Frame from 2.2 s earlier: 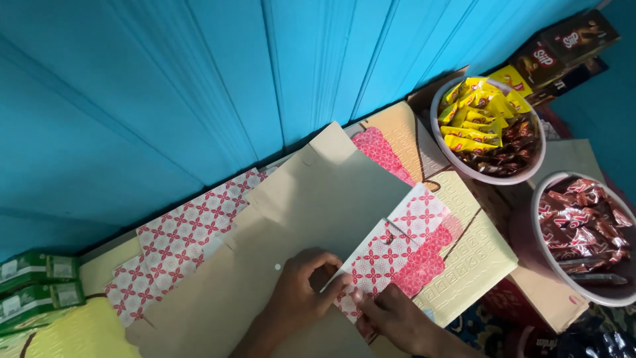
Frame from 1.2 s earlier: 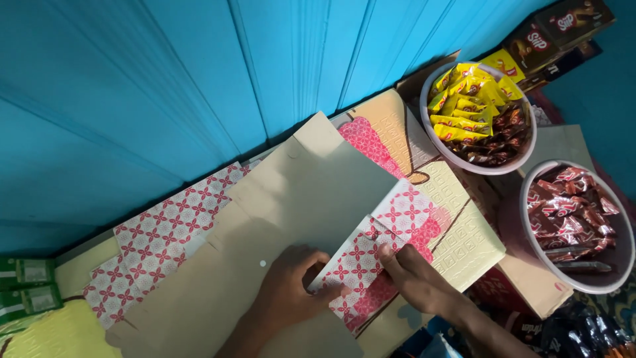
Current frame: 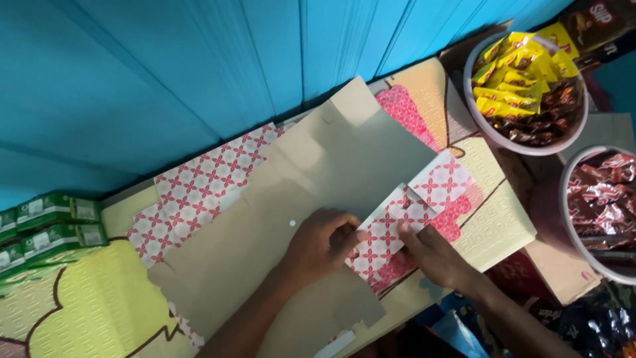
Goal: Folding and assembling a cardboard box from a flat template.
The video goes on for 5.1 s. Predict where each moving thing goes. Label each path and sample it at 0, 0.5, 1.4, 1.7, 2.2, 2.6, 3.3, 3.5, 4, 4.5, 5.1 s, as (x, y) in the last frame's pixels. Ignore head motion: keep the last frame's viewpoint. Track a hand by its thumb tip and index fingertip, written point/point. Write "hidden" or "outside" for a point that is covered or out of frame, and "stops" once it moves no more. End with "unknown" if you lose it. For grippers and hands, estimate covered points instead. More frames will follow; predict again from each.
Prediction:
left hand: (367, 237)/(358, 235) (358, 226)/(356, 230) (349, 227)/(351, 237) (350, 231)/(351, 238) (359, 237)/(354, 240) (362, 241)/(357, 238) (354, 234)/(356, 237) (358, 233)/(357, 238) (358, 232)/(357, 238) (399, 288)/(377, 254) (402, 315)/(383, 276)
right hand: (402, 222)/(407, 263) (388, 235)/(397, 265) (358, 269)/(387, 302) (372, 249)/(394, 293) (400, 229)/(409, 277) (413, 217)/(409, 272) (474, 206)/(466, 183) (399, 251)/(395, 216) (423, 245)/(413, 232) (443, 256)/(439, 237) (448, 261)/(435, 237)

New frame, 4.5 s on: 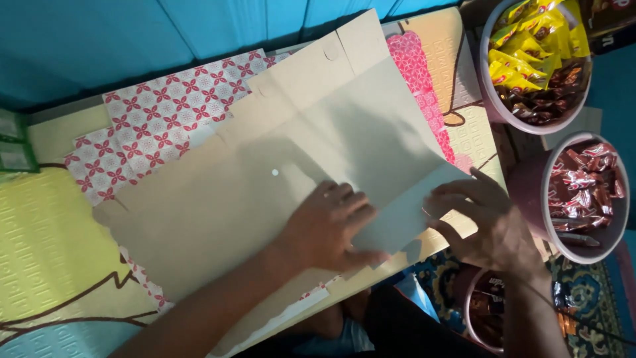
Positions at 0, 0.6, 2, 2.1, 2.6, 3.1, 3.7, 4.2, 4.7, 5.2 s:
flat cardboard box template with red floral print: (291, 188) (294, 185) (303, 179) (302, 179) (295, 188) (281, 198) (207, 310) (207, 310) (260, 220) (263, 218)
left hand: (388, 251)/(367, 213) (383, 277)/(368, 237) (389, 268)/(383, 234) (389, 269)/(383, 234) (387, 285)/(381, 240) (384, 288)/(378, 242) (395, 347)/(385, 320) outside outside/(256, 318) (270, 351)/(260, 311)
right hand: (430, 223)/(431, 203) (433, 228)/(426, 203) (471, 189)/(462, 168) (467, 191)/(459, 168) (473, 182)/(469, 166) (456, 149)/(468, 122) (285, 170)/(266, 157) (266, 98)/(244, 91) (287, 304)/(267, 285) (287, 295)/(277, 283)

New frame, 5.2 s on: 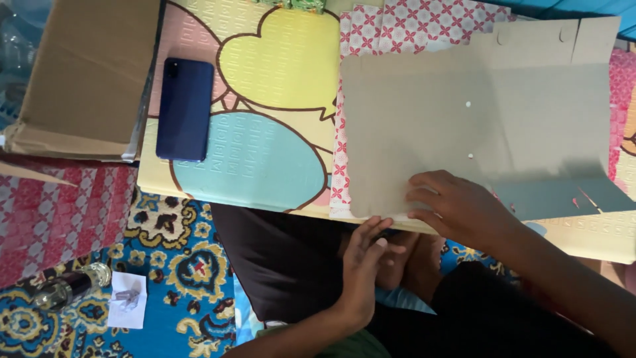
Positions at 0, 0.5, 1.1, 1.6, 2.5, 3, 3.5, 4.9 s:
flat cardboard box template with red floral print: (477, 129) (474, 129) (475, 126) (477, 127) (493, 120) (493, 121) (500, 130) (528, 138)
left hand: (379, 244)/(379, 216) (376, 223)/(384, 214) (399, 269)/(403, 260) unknown
right hand: (416, 213)/(413, 201) (421, 219)/(412, 208) (421, 222)/(414, 211) (422, 227)/(415, 216) (417, 223)/(415, 215) (416, 223)/(413, 216) (420, 231)/(422, 211) (627, 277)/(620, 293)

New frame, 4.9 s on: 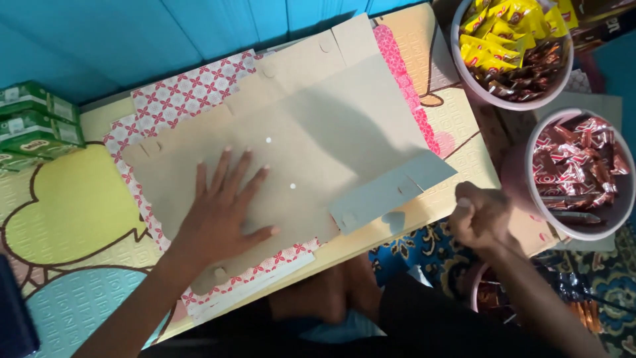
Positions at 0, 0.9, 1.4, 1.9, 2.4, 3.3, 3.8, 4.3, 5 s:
left hand: (279, 231)/(266, 169) (322, 175)/(331, 140) (312, 181)/(328, 139) (317, 165)/(324, 140) (323, 171)/(322, 151) (323, 174)/(324, 153) (325, 174)/(327, 151) (330, 174)/(330, 151) (331, 175)/(333, 154)
right hand: (459, 202)/(463, 218) (346, 234)/(352, 183) (331, 219)/(338, 162) (354, 238)/(357, 189) (332, 254)/(332, 205) (331, 236)/(332, 203) (342, 226)/(342, 198) (353, 202)/(351, 194) (362, 194)/(361, 189)

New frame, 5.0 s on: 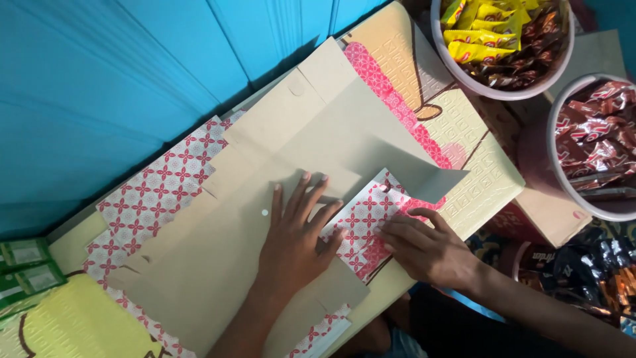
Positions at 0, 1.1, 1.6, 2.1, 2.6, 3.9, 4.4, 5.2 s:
left hand: (346, 231)/(341, 204) (342, 235)/(338, 209) (345, 246)/(335, 212) (348, 270)/(333, 211) (348, 266)/(331, 210) (347, 259)/(331, 207) (347, 251)/(329, 206) (345, 242)/(329, 205)
right hand: (387, 246)/(384, 237) (403, 237)/(395, 222) (397, 249)/(384, 239) (413, 290)/(407, 261) (395, 288)/(393, 245) (373, 282)/(359, 229) (365, 273)/(357, 217) (383, 245)/(380, 179)

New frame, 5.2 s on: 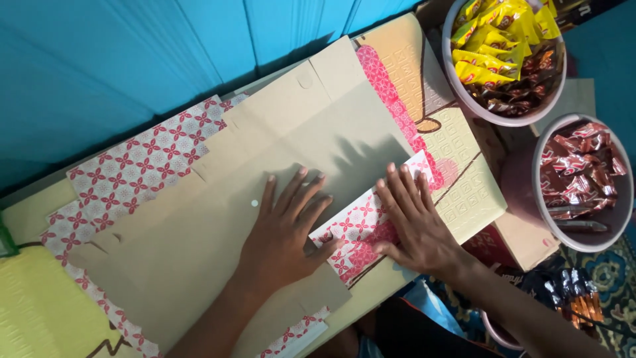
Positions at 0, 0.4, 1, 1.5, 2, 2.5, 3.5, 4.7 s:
left hand: (339, 240)/(327, 201) (335, 239)/(326, 202) (328, 231)/(326, 200) (320, 227)/(323, 200) (317, 227)/(323, 202) (315, 227)/(322, 202) (327, 227)/(324, 200) (324, 229)/(322, 203)
right hand: (376, 248)/(379, 182) (366, 251)/(374, 184) (353, 276)/(357, 208) (334, 300)/(338, 224) (339, 324)/(322, 244) (345, 308)/(344, 224) (398, 219)/(397, 210) (374, 249)/(371, 240)

